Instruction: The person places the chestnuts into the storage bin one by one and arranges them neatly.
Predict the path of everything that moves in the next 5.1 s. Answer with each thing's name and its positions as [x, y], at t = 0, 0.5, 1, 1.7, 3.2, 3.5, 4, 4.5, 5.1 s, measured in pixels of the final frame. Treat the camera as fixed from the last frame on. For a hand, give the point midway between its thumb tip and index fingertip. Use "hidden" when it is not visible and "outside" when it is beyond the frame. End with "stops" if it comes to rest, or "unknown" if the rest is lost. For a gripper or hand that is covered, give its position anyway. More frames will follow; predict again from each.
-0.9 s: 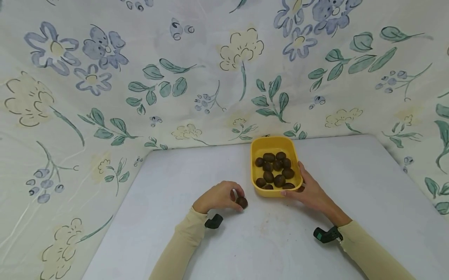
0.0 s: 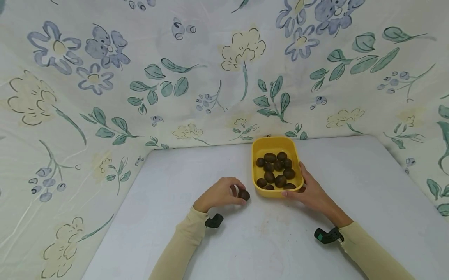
dark brown chestnut: [244, 195] [244, 189] [244, 184] [248, 172] [259, 165] [260, 165] [260, 166] stops
left hand: [234, 196] [234, 190] [233, 185] [238, 173] [248, 165] [250, 166] [251, 167] stops

